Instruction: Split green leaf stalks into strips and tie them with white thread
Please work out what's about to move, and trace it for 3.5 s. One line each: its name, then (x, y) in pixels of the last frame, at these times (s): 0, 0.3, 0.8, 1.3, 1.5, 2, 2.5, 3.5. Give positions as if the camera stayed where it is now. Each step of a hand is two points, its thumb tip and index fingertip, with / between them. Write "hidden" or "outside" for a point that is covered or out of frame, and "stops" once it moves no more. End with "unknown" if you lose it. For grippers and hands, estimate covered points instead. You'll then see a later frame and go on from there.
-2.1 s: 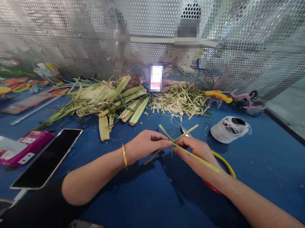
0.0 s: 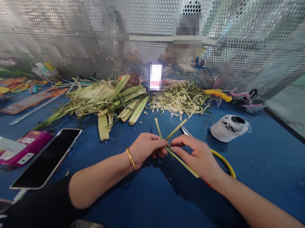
crossed bunch of green leaf strips: (167, 145) (168, 147) (168, 142) (170, 142) (171, 145) (172, 150) (171, 143) (166, 138)
left hand: (170, 143)/(166, 151) (172, 145)/(166, 152) (173, 139)/(168, 144) (175, 141)/(174, 146) (177, 143)/(176, 150) (178, 150)/(174, 157) (174, 140)/(174, 147) (168, 134)/(167, 139)
right hand: (173, 145)/(172, 148) (174, 147)/(174, 153) (173, 146)/(177, 156) (175, 145)/(172, 151) (175, 146)/(176, 156) (171, 152)/(174, 163) (173, 146)/(172, 154) (175, 149)/(176, 154)

